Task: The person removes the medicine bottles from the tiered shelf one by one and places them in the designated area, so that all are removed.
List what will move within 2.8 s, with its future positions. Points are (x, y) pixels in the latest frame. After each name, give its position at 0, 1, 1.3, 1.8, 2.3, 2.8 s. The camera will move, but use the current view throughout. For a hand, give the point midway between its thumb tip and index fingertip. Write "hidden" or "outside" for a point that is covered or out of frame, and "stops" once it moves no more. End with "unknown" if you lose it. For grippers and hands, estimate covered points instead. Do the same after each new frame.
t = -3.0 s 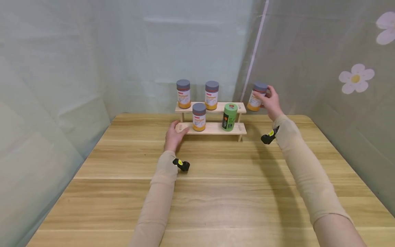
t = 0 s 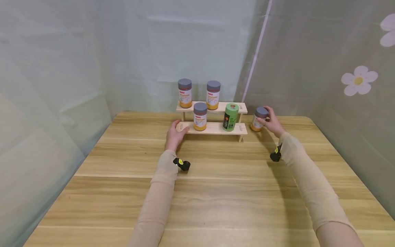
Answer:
right hand: (255, 112) (257, 102) (256, 100) (248, 96) (237, 95) unknown

